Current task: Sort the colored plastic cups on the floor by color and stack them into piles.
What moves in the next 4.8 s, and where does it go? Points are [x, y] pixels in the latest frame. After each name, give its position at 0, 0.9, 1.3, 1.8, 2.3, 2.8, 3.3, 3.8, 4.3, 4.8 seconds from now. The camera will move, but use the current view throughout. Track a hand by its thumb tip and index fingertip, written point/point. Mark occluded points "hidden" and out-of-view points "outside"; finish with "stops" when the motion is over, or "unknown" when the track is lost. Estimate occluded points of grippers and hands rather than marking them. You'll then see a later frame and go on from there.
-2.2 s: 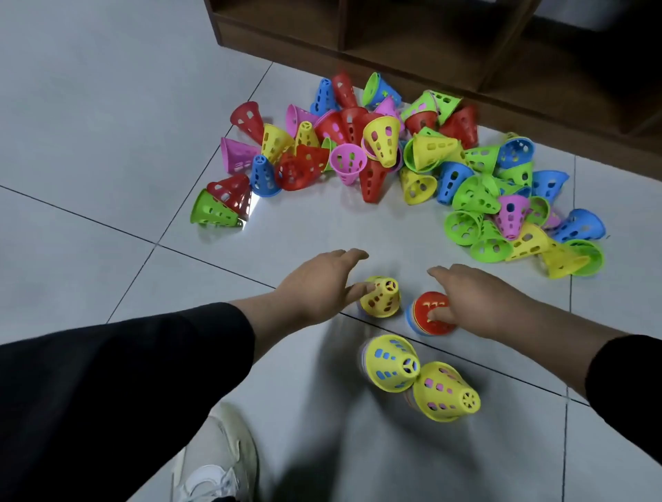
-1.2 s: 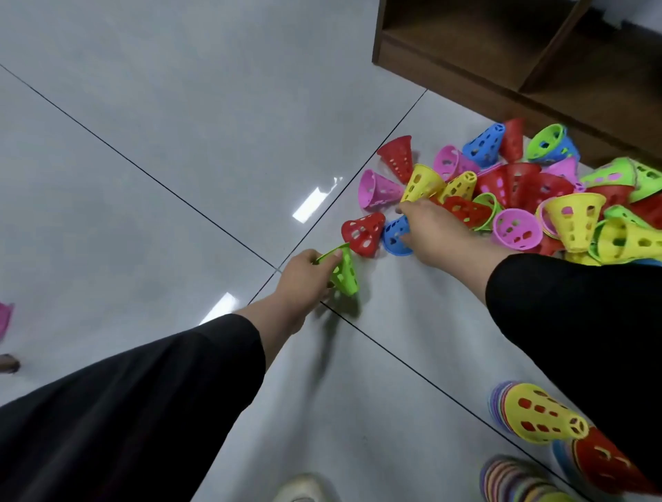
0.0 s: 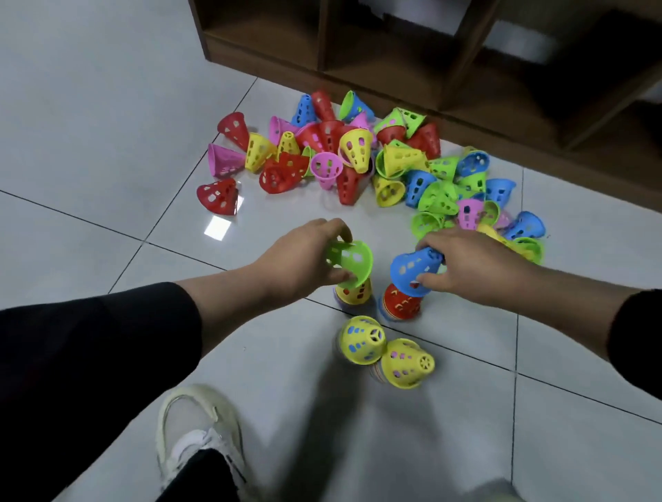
green plastic cup: [351, 261] [355, 284] [355, 284] [355, 284] [355, 284] hidden hidden hidden hidden hidden
blue plastic cup: [416, 270] [401, 299] [401, 299] [401, 299] [401, 299] hidden hidden hidden hidden hidden
red plastic cup: [218, 196] [218, 196] [230, 193] [257, 202] [345, 219] [358, 282] stops
red plastic cup: [276, 177] [276, 177] [270, 176] [281, 215] [409, 213] [410, 284] [404, 291] stops
yellow plastic cup: [356, 148] [356, 148] [356, 148] [356, 148] [356, 148] [356, 148] [356, 148] [356, 148] [364, 155] [368, 160]
pink plastic cup: [470, 214] [470, 214] [470, 214] [470, 214] [470, 214] [470, 214] [470, 214] [470, 214] [463, 212] [453, 220]
left hand: [352, 278]/[346, 242] [233, 191]/[213, 184] [237, 193]/[225, 193] [257, 196]/[258, 208] [350, 223]/[346, 215] [357, 294]/[359, 265] [370, 293]/[362, 260] [377, 194]/[373, 164] [371, 138]/[350, 132] [386, 160]/[366, 155]
right hand: [418, 278]/[419, 253] [306, 193]/[309, 175] [269, 181]/[273, 164] [265, 197]/[283, 189] [405, 211]/[404, 185] [404, 291]/[420, 252] [396, 300]/[410, 273] [461, 223]/[488, 201] [461, 215]/[476, 201] [457, 218]/[469, 216]

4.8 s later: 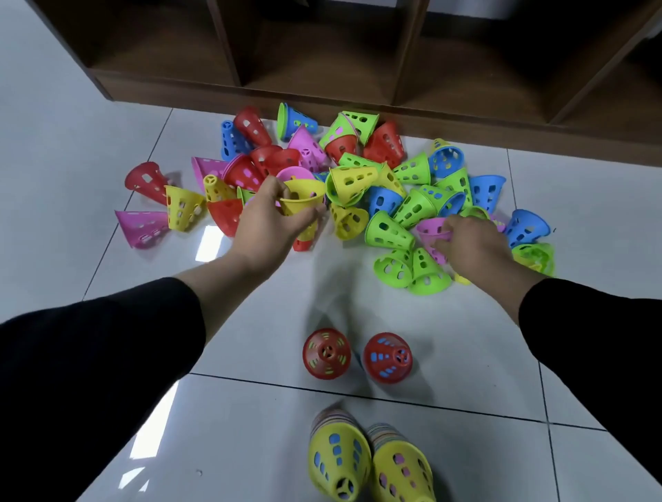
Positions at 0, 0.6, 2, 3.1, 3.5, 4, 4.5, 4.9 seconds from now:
yellow plastic cup: [302, 205] [283, 338] [325, 355] hidden hidden hidden hidden hidden
pink plastic cup: [433, 237] [434, 344] [386, 358] hidden hidden hidden hidden hidden
green plastic cup: [394, 268] [394, 268] [371, 272] [334, 353] [327, 354] stops
green plastic cup: [427, 274] [427, 274] [395, 278] [389, 361] stops
green plastic cup: [387, 232] [387, 232] [387, 232] [387, 232] [387, 232] [361, 303] [394, 278] [399, 295]
pink plastic cup: [264, 211] [264, 211] [264, 211] [264, 211] [264, 211] [265, 213] [298, 258] [349, 297]
left hand: [323, 203]/[293, 205] [291, 372]/[296, 311] [385, 250]/[361, 262] [344, 382]/[335, 336] [318, 330]/[314, 299] [273, 241]/[263, 224] [312, 272]/[295, 250] [352, 303]/[352, 277]
right hand: [438, 240]/[451, 233] [420, 383]/[406, 331] [376, 289]/[390, 264] [385, 379]/[394, 347] [401, 307]/[400, 293] [361, 319]/[351, 290] [384, 293]/[395, 246] [391, 291]/[407, 258]

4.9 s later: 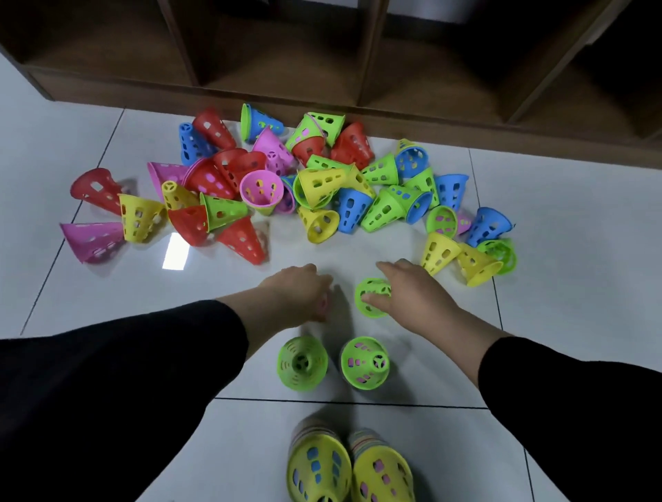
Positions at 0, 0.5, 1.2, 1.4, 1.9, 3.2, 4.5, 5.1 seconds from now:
yellow plastic cup: [321, 184] [321, 184] [309, 196] [300, 259] [303, 301] [303, 301] hidden hidden
yellow plastic cup: [439, 253] [432, 252] [428, 254] [411, 283] [350, 298] [350, 298] hidden hidden
yellow plastic cup: [319, 224] [319, 224] [319, 224] [319, 224] [319, 224] [295, 265] [311, 299] hidden
blue cup with green cup nested inside: hidden hidden [321, 212] [321, 212] [321, 212] [366, 259] [360, 302] [360, 302]
red plastic cup: [242, 239] [242, 239] [242, 239] [242, 239] [242, 239] [242, 239] [254, 274] [321, 294]
yellow plastic cup: [478, 266] [478, 266] [478, 266] [478, 266] [478, 266] hidden [419, 258] [370, 270]
left hand: [326, 309]/[325, 281] [323, 198]/[316, 155] [317, 210]/[299, 172] [313, 276]/[305, 240] [297, 256]/[290, 228] [313, 283]/[299, 250] [269, 287]/[246, 252] [337, 301]/[320, 268]
right hand: [365, 294]/[379, 259] [428, 252]/[447, 235] [418, 269]/[427, 224] [410, 301]/[402, 254] [347, 253]/[351, 229] [349, 267]/[361, 236] [409, 254]/[431, 238] [355, 285]/[366, 240]

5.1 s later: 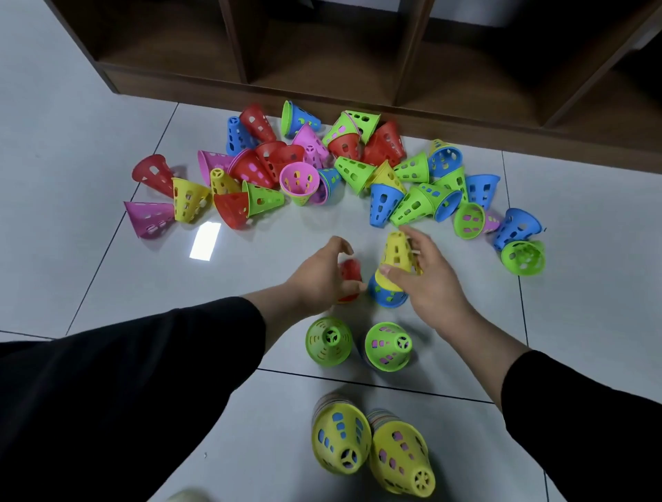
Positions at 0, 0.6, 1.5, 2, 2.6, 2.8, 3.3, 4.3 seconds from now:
yellow plastic cup: [397, 261] [390, 288] [390, 288] [390, 288] [390, 288] [390, 288] hidden hidden
green cup with yellow and pink cups nested inside: [299, 182] [299, 182] [299, 182] [292, 194] [309, 273] [332, 283] [343, 283] [343, 283]
blue cup with green and pink cups nested inside: [326, 184] [326, 184] [326, 184] [328, 179] [427, 256] [436, 282] [379, 281] [387, 277]
green plastic cup: [263, 199] [263, 199] [263, 199] [263, 199] [263, 199] [263, 199] [263, 199] [269, 220]
left hand: [365, 285]/[350, 254] [337, 246]/[315, 210] [293, 209]/[286, 169] [299, 193]/[287, 188] [315, 295]/[316, 242] [324, 302]/[343, 249] [351, 266]/[343, 221] [246, 199]/[263, 206]
right hand: [383, 271]/[396, 230] [433, 272]/[430, 249] [329, 211]/[324, 185] [349, 199]/[341, 180] [404, 262]/[425, 240] [421, 295]/[427, 265] [365, 289]/[373, 252] [366, 194]/[385, 205]

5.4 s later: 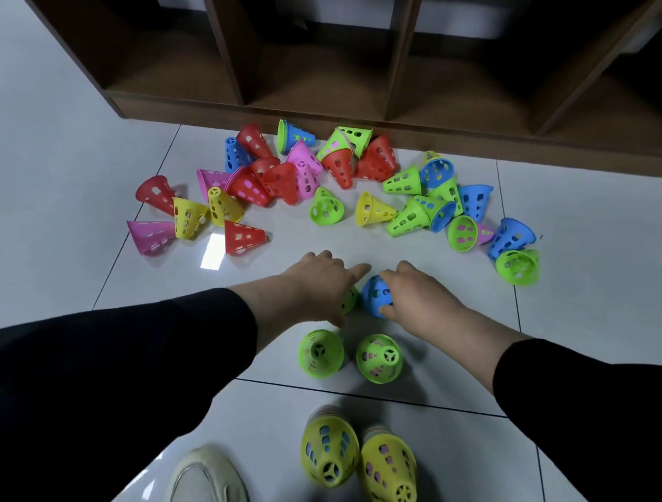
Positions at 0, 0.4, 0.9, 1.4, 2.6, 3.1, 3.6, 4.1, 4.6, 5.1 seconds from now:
red plastic cup: [244, 238] [244, 238] [244, 238] [258, 250] [338, 293] [335, 299] [335, 299] [335, 299] hidden hidden
yellow plastic cup: [373, 210] [373, 210] [373, 210] [358, 222] [379, 298] [379, 298] [379, 298] [379, 298] hidden hidden
green plastic cup: [326, 207] [326, 207] [326, 207] [326, 207] [326, 207] [323, 205] [324, 218] [326, 256] [341, 298] [336, 298]
green plastic cup: [409, 217] [409, 217] [409, 217] [409, 217] [409, 217] [402, 227] [383, 233] [420, 260] [375, 295] [379, 298]
left hand: [348, 319]/[368, 257] [346, 299]/[361, 259] [339, 278]/[330, 254] [246, 258]/[240, 233] [353, 295]/[342, 261] [330, 193]/[312, 186] [338, 217]/[317, 205] [340, 257]/[331, 238] [339, 300]/[345, 275] [330, 247]/[326, 230]
right hand: [383, 303]/[386, 279] [379, 300]/[381, 276] [373, 266]/[380, 249] [370, 230]/[358, 204] [381, 275]/[390, 257] [402, 226]/[421, 216] [377, 231]/[395, 241] [400, 252]/[419, 234] [382, 307]/[371, 249] [402, 229]/[408, 209]

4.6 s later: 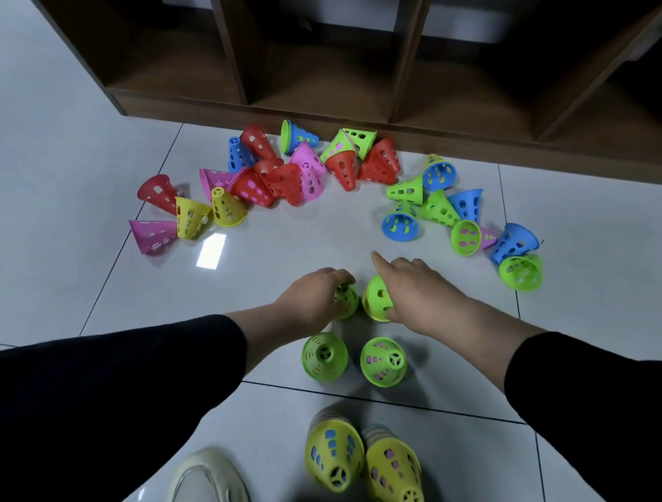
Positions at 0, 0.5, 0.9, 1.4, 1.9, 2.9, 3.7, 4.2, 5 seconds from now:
green cup with blue cup nested inside: [400, 223] [400, 223] [391, 203] [394, 218] [350, 239] [336, 295] stops
green plastic cup: [438, 209] [438, 209] [428, 216] [414, 245] [431, 260] [378, 292] stops
pink cup with green cup nested inside: [472, 238] [472, 238] [472, 238] [472, 238] [472, 238] [472, 238] [472, 238] [471, 236] [459, 228]
blue plastic cup: [513, 243] [513, 243] [513, 243] [513, 243] [513, 243] [513, 243] [513, 243] [508, 239] [499, 236]
green plastic cup: [520, 272] [520, 272] [520, 272] [520, 272] [520, 272] [520, 272] [548, 268] [558, 258] [558, 258]
left hand: [343, 303]/[349, 278] [335, 250]/[331, 233] [389, 215]/[383, 190] [392, 233]/[378, 205] [365, 255]/[354, 231] [391, 229]/[382, 204] [489, 263]/[463, 253] [489, 248]/[487, 253] [469, 228]/[476, 234]
right hand: [386, 311]/[376, 252] [407, 232]/[413, 213] [447, 235]/[429, 214] [418, 253]/[418, 232] [427, 273]/[417, 221] [477, 296]/[480, 266] [550, 252]/[555, 235] [524, 247]/[528, 256] [520, 235]/[523, 244]

